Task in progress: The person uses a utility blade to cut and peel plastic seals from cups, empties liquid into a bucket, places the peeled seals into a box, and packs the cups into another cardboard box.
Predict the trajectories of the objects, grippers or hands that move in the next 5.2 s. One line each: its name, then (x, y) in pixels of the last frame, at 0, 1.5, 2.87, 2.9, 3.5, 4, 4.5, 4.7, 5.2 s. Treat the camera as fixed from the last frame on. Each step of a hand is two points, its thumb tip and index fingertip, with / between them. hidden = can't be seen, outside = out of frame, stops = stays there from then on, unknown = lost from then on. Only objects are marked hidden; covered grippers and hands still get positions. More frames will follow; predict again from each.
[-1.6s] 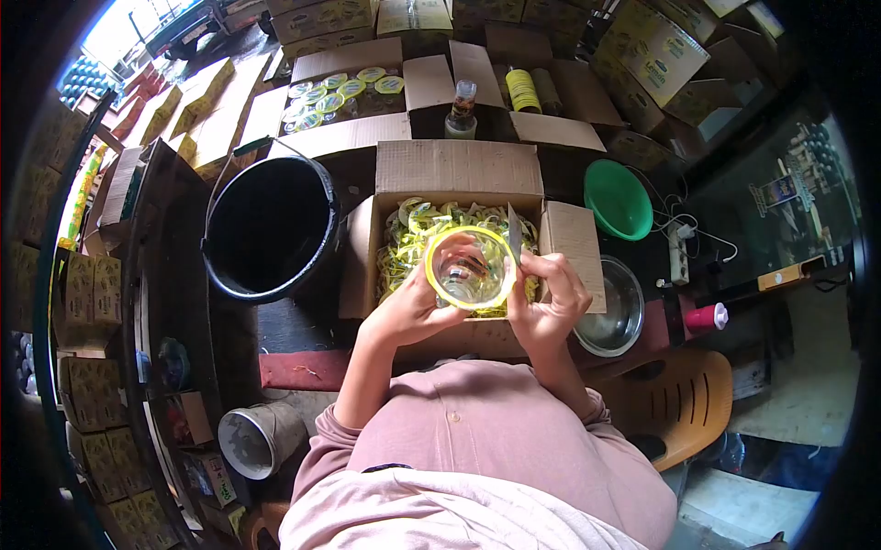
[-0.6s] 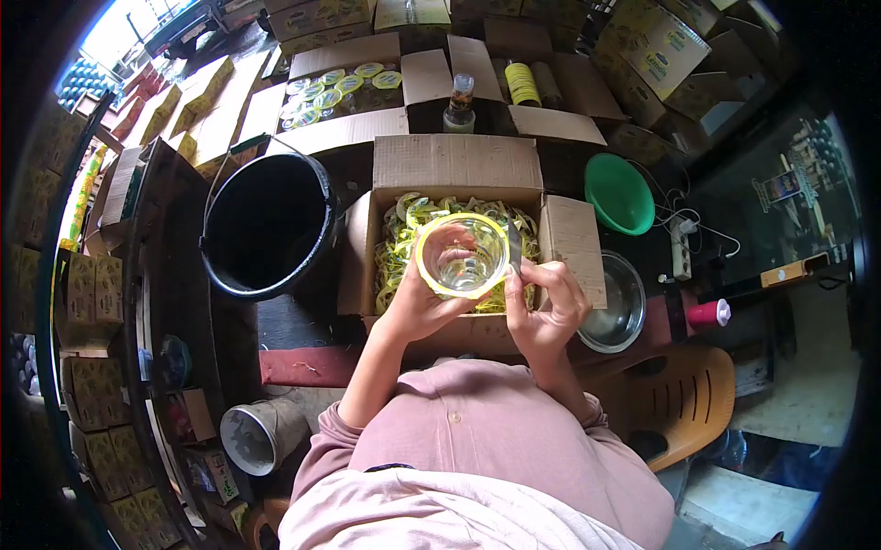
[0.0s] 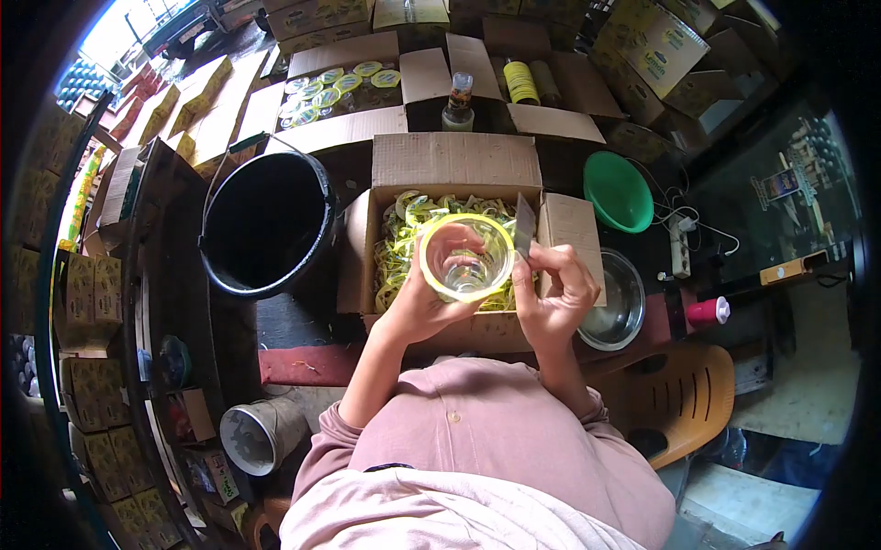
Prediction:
clear printed plastic cup: (465, 264) (473, 268) (463, 255) (463, 256) (473, 276) (472, 281) (470, 266) (463, 259) (464, 268)
metal utility blade: (524, 225) (518, 233) (512, 240) (511, 241) (533, 239) (523, 250) (516, 220) (515, 219) (510, 222)
yellow cup rim ring: (467, 257) (474, 262) (462, 248) (462, 249) (473, 270) (474, 275) (473, 260) (464, 252) (466, 263)
right hand: (518, 262)/(525, 250) (518, 265)/(523, 254) (510, 270)/(518, 263) (510, 271)/(517, 263) (524, 272)/(534, 269) (520, 283)/(527, 277) (514, 256)/(521, 249) (509, 255)/(517, 246) (506, 259)/(514, 251)

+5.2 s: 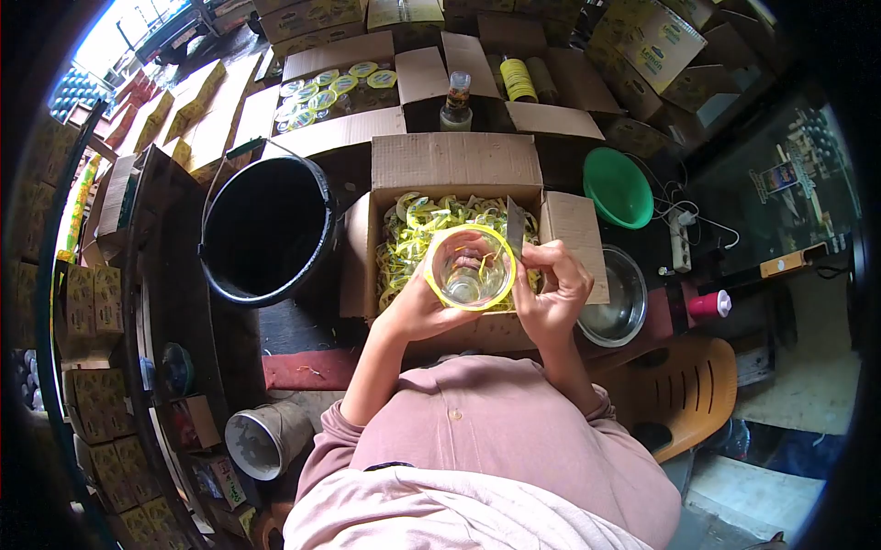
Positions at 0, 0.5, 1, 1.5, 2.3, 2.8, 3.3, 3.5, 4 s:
clear printed plastic cup: (469, 272) (470, 274) (473, 280) (469, 270) (462, 260) (458, 263) (446, 263) (452, 265) (461, 267)
metal utility blade: (515, 225) (517, 233) (515, 233) (535, 231) (511, 230) (502, 228) (490, 233) (495, 235) (502, 227)
yellow cup rim ring: (472, 267) (472, 268) (474, 276) (467, 246) (466, 249) (464, 254) (448, 247) (455, 251) (466, 257)
left hand: (487, 307)/(473, 234) (486, 311)/(472, 232) (491, 321)/(478, 239) (483, 287)/(469, 226) (482, 287)/(453, 229) (473, 290)/(449, 228) (462, 285)/(446, 229) (466, 287)/(451, 234) (472, 291)/(461, 234)
right hand: (512, 262)/(520, 254) (514, 268)/(522, 260) (514, 269)/(521, 261) (529, 265)/(547, 242) (514, 264)/(518, 248) (510, 263)/(513, 241) (502, 267)/(502, 246) (504, 264)/(506, 245) (508, 260)/(511, 241)

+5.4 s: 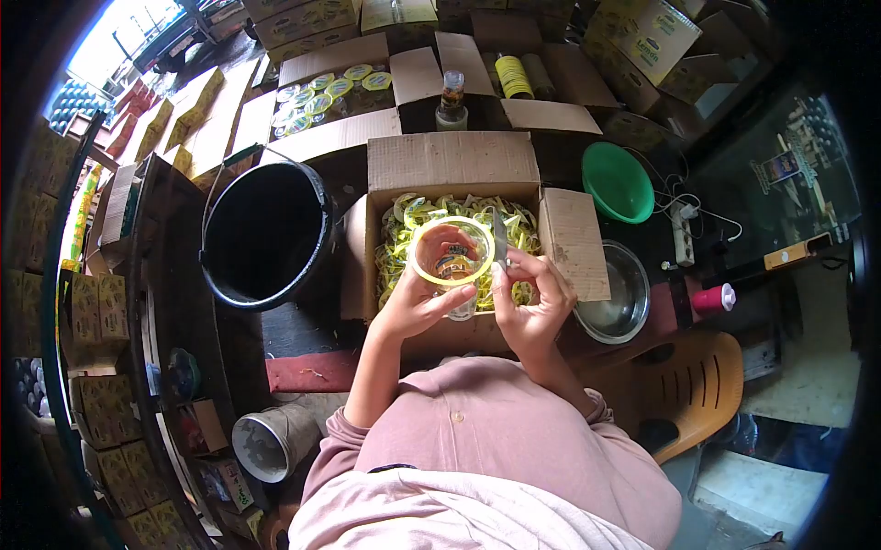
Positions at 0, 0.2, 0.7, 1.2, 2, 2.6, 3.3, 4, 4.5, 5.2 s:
metal utility blade: (500, 236) (502, 235) (508, 226) (505, 232) (495, 219) (505, 245) (502, 228) (507, 231) (507, 231) (502, 238)
yellow cup rim ring: (453, 250) (458, 258) (456, 248) (459, 243) (466, 261) (454, 248) (466, 265) stops
left hand: (477, 290)/(458, 226) (477, 297)/(463, 232) (471, 287)/(452, 224) (480, 282)/(455, 220) (472, 297)/(451, 228) (477, 291)/(447, 221) (474, 302)/(452, 231) (478, 307)/(461, 236) (479, 312)/(467, 238) (483, 312)/(473, 243)
right hand: (500, 270)/(507, 251) (504, 267)/(509, 248) (508, 259)/(514, 238) (506, 265)/(512, 245) (504, 252)/(507, 233) (507, 274)/(512, 255) stops

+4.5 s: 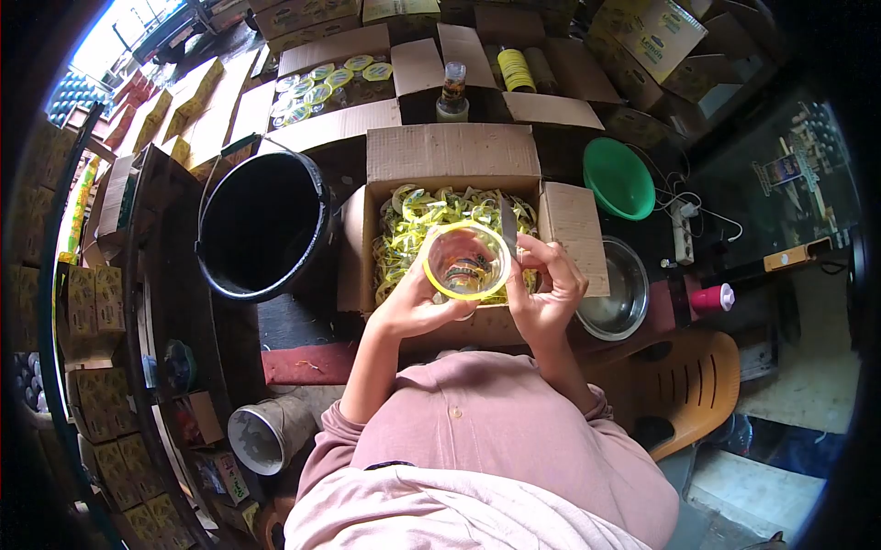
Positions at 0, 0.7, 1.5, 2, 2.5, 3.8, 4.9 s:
yellow cup rim ring: (467, 260) (466, 264) (462, 238) (459, 236) (469, 250) (461, 251) (459, 250)
left hand: (478, 306)/(467, 230) (482, 307)/(473, 236) (471, 277)/(451, 217) (482, 281)/(452, 214) (485, 290)/(456, 220) stops

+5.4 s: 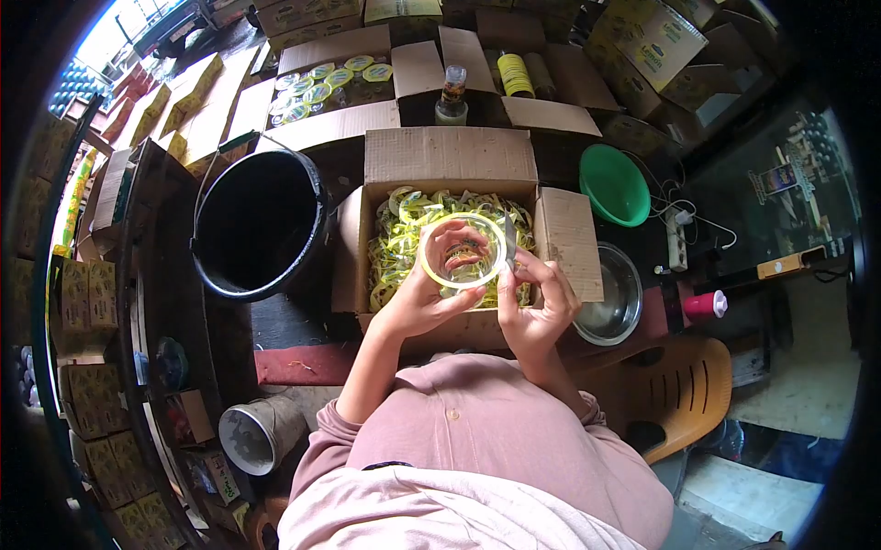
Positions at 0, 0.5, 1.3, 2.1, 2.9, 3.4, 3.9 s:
clear printed plastic cup: (461, 260) (463, 263) (465, 262) (460, 263) (431, 245) (434, 248) (441, 260)
metal utility blade: (509, 241) (517, 235) (515, 229) (509, 221) (519, 261) (555, 263) (548, 241)
yellow cup rim ring: (463, 250) (459, 251) (465, 258) (460, 253) (423, 227) (430, 240) (438, 261)
left hand: (484, 294)/(466, 220) (479, 296)/(465, 218) (478, 299)/(469, 224) (466, 295)/(471, 224) (450, 258)/(429, 205) (461, 277)/(434, 209) (462, 294)/(433, 219)
right hand: (510, 269)/(514, 251) (511, 268)/(521, 250) (511, 264)/(521, 244) (509, 253)/(515, 232) (524, 279)/(541, 224) (551, 275)/(576, 244) (541, 261)/(552, 243)

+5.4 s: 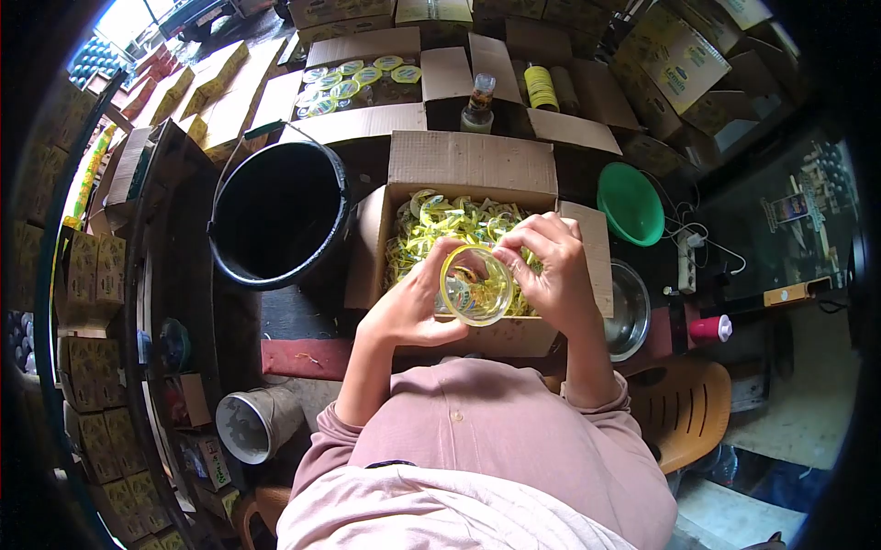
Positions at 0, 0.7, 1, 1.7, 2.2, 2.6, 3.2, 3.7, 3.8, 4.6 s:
clear printed plastic cup: (472, 286) (450, 270) (463, 250) (330, 179) (322, 172) (487, 54) (478, 90) stops
yellow cup rim ring: (476, 285) (458, 261) (426, 219) (447, 290) (447, 290) (447, 290) (447, 290) hidden hidden hidden
sealed lemon drink cup: (406, 74) (406, 74) (406, 74) (406, 74) (406, 74) (406, 74) (406, 74) (406, 74) (406, 75) (371, 231)
left hand: (467, 326)/(465, 243) (452, 295)/(451, 222) (438, 242)/(429, 199) (268, 307)/(294, 248) (245, 232)/(226, 229) (248, 235)/(231, 229) (254, 229)/(239, 224) (253, 229)/(236, 229) (252, 231)/(236, 231) (396, 271)/(350, 209)
right hand: (499, 255)/(508, 250) (504, 270)/(502, 249) (499, 242)/(486, 227) (368, 198)/(365, 156) (344, 191)/(341, 151) (498, 52)/(516, 38) (474, 91)/(482, 77) (403, 88)/(419, 57) (400, 91)/(415, 59) (364, 262)/(366, 172)

